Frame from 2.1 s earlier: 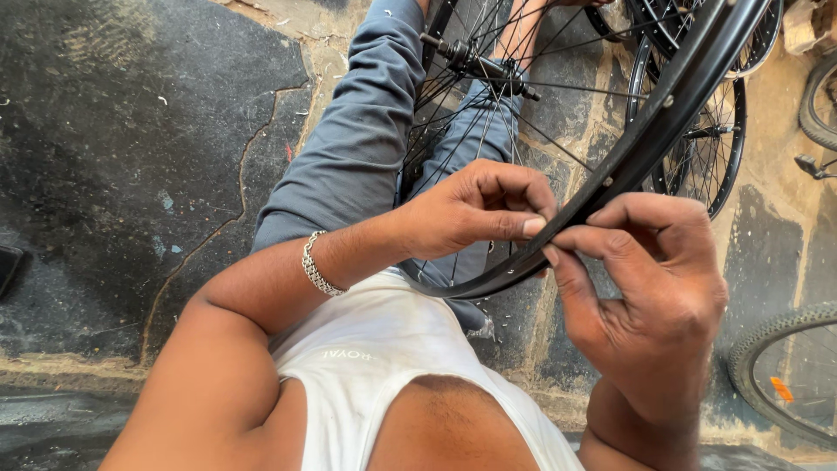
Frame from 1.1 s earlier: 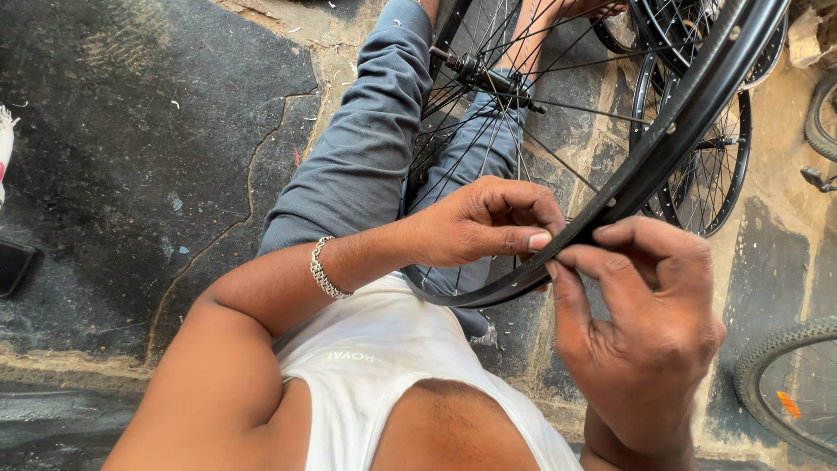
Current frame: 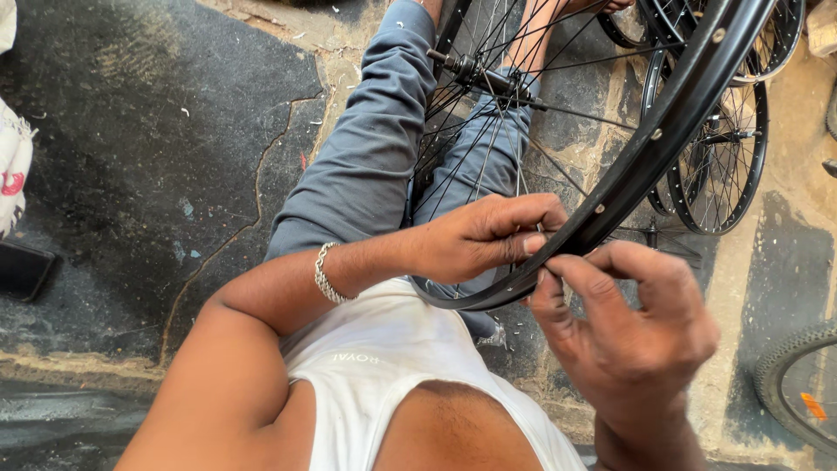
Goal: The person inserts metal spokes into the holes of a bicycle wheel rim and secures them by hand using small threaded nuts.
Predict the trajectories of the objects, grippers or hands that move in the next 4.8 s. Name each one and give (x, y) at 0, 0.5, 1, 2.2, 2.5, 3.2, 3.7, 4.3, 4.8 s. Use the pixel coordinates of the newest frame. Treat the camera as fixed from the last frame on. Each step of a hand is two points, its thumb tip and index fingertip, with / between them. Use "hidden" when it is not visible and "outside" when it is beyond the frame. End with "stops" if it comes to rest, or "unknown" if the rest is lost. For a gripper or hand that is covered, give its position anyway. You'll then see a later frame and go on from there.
black spoked bicycle wheel: (492, 81) (518, 76) (558, 97) (601, 117) (636, 116) (724, 148) (595, 53) (595, 65) (623, 27)
left hand: (543, 248)/(558, 247) (554, 222)/(569, 218) (549, 256)/(567, 251) (391, 187)/(414, 167) (547, 175)/(516, 172) outside/(803, 148) (672, 133)/(688, 105) (574, 180)/(591, 163) (593, 199)/(604, 187)
right hand: (545, 262)/(563, 257) (566, 245)/(586, 239) (592, 267)/(611, 266) (524, 292)/(573, 266) (538, 291)/(535, 244) (637, 215)/(606, 178) (515, 221)/(522, 190) (613, 207)/(622, 174) (624, 199)/(632, 174)

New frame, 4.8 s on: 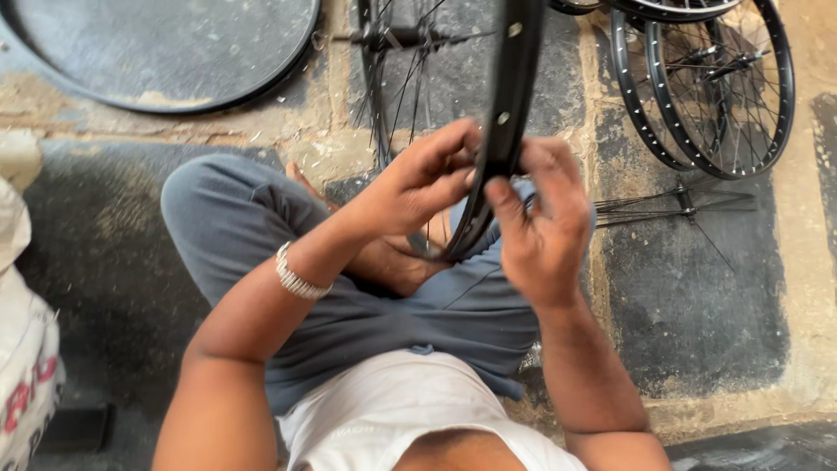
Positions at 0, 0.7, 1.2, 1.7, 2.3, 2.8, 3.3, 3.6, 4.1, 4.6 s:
black spoked bicycle wheel: (412, 39) (316, 44) (314, 48) (319, 48) (321, 50) (324, 52) (318, 49) (319, 52) (321, 53) (316, 47)
small silver spoke nut: hidden hidden (494, 123) (506, 127) (505, 129) (518, 128) (500, 122) (510, 125) (514, 130) (498, 129)
left hand: (484, 179)/(491, 164) (487, 131)/(491, 103) (474, 127)/(469, 101) (473, 133)/(473, 110) (477, 132)/(474, 110) (475, 130)/(474, 107) (479, 129)/(474, 108) (480, 132)/(475, 99) (475, 133)/(479, 99) (471, 133)/(468, 111)
right hand: (486, 172)/(495, 146) (506, 124)/(508, 107) (504, 125)/(522, 117) (512, 128)/(532, 122) (513, 125)/(536, 120) (529, 123)/(546, 122) (504, 120)/(526, 115) (523, 126)/(537, 121) (531, 138)/(542, 135) (513, 142)/(534, 127)

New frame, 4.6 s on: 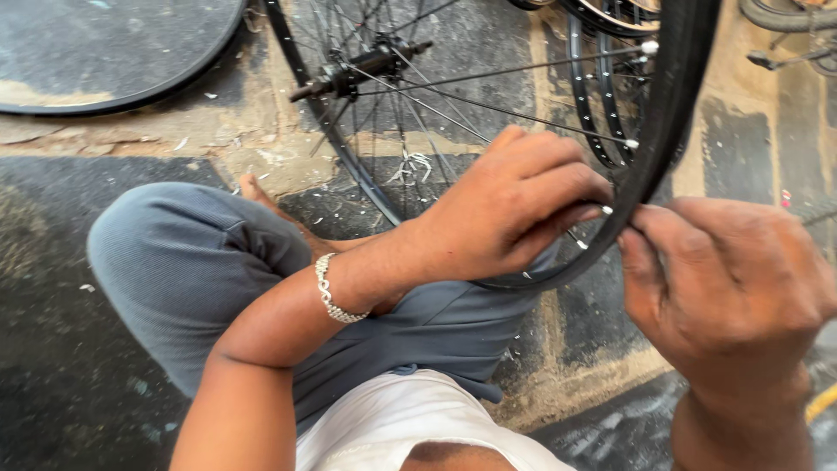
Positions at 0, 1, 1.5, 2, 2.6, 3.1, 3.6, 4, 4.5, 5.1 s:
black spoked bicycle wheel: (366, 69) (366, 68) (364, 68) (370, 63) (447, 82) (493, 103) (492, 103) (494, 107) (499, 113) (553, 140)
left hand: (594, 220)/(599, 199) (590, 221)/(601, 197) (584, 212)/(595, 200) (593, 219)/(604, 196) (580, 216)/(586, 204) (570, 204)/(578, 192) (568, 210)/(573, 188) (570, 214)/(570, 194) (568, 209)/(580, 196) (532, 185)/(532, 151)
right hand: (630, 229)/(660, 220) (603, 223)/(642, 212) (620, 216)/(644, 203) (619, 215)/(643, 207) (611, 217)/(629, 216) (610, 208)/(638, 205) (611, 226)/(641, 213) (610, 229)/(636, 220) (625, 218)/(639, 209) (632, 217)/(630, 211)

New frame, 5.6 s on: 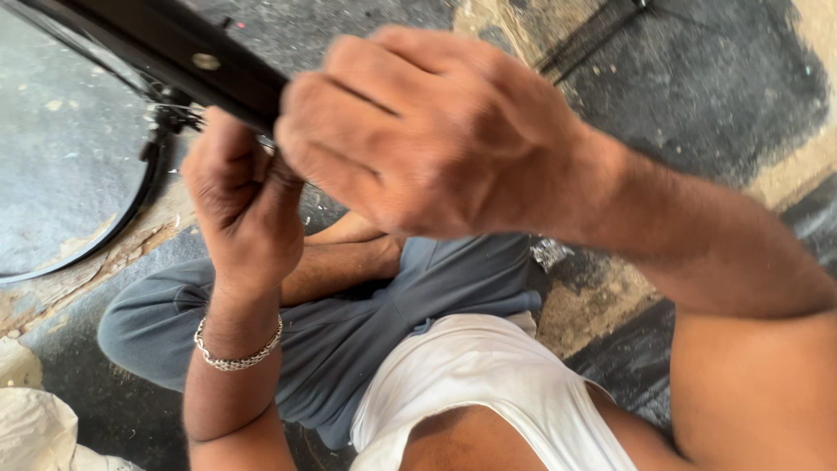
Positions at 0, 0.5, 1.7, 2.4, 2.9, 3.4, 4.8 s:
black spoked bicycle wheel: (183, 98) (121, 128) (126, 117) (131, 118) (105, 126) (135, 113) (148, 115)
small silver spoke nut: hidden hidden (409, 65) (407, 61) (396, 85) (414, 136) hidden
left hand: (306, 141)/(293, 112) (351, 148)/(331, 124) (311, 116)/(278, 83) (321, 111)/(287, 76) (324, 137)/(288, 99) (371, 145)/(339, 117) (388, 140)/(361, 107)
right hand: (321, 122)/(316, 100) (345, 111)/(349, 105) (425, 97)/(429, 43) (422, 99)/(429, 34) (400, 106)/(424, 69) (416, 140)/(429, 116) (384, 121)/(376, 99)

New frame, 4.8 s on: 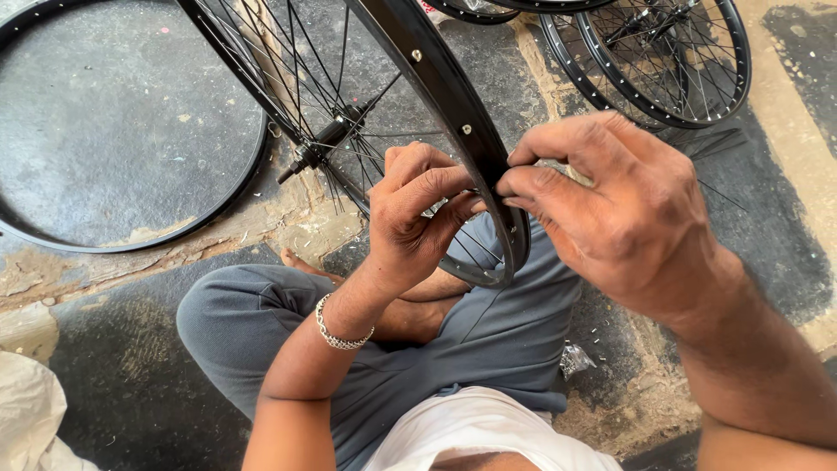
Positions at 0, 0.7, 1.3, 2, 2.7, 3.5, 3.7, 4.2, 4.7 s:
black spoked bicycle wheel: (331, 137) (321, 141) (292, 144) (294, 145) (301, 145) (313, 149) (317, 150) (333, 150) (340, 152)
left hand: (491, 204)/(483, 174) (493, 197)/(491, 174) (500, 189)/(501, 171) (498, 183)/(493, 166) (495, 197)/(488, 179) (507, 201)/(505, 183) (509, 207)/(504, 194) (499, 210)/(505, 191) (496, 206)/(501, 195)
right hand: (504, 189)/(508, 173) (510, 194)/(514, 173) (518, 175)/(521, 158) (519, 176)/(524, 158) (532, 185)/(519, 141) (529, 197)/(549, 164) (517, 201)/(533, 193) (509, 197)/(529, 196) (517, 203)/(515, 204)

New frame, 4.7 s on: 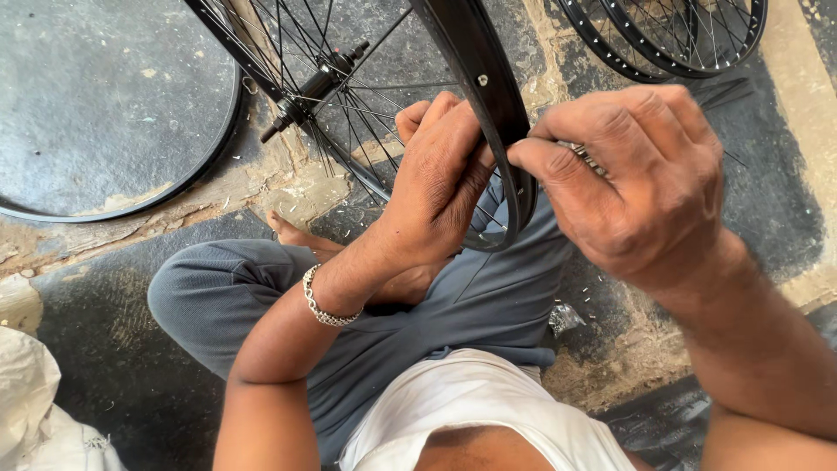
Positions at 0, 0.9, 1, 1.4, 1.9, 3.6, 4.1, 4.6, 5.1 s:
black spoked bicycle wheel: (319, 86) (319, 88) (317, 87) (314, 85) (322, 88) hidden (281, 90) (199, 48) (222, 4)
round metal spoke wrench: hidden hidden hidden hidden hidden hidden (465, 175) (129, 61) (67, 65)
left hand: (501, 150)/(507, 136) (492, 153)/(495, 124) (492, 151)/(495, 129) (488, 153)/(495, 144) (497, 147)/(499, 125) unknown
right hand: (526, 143)/(524, 144) (528, 137)/(519, 131) (521, 130)/(512, 124) (510, 153)/(519, 133) (504, 130)/(513, 121) (520, 250)/(520, 241) (497, 171)/(469, 167) (142, 70)/(114, 37) (95, 62)/(49, 55)

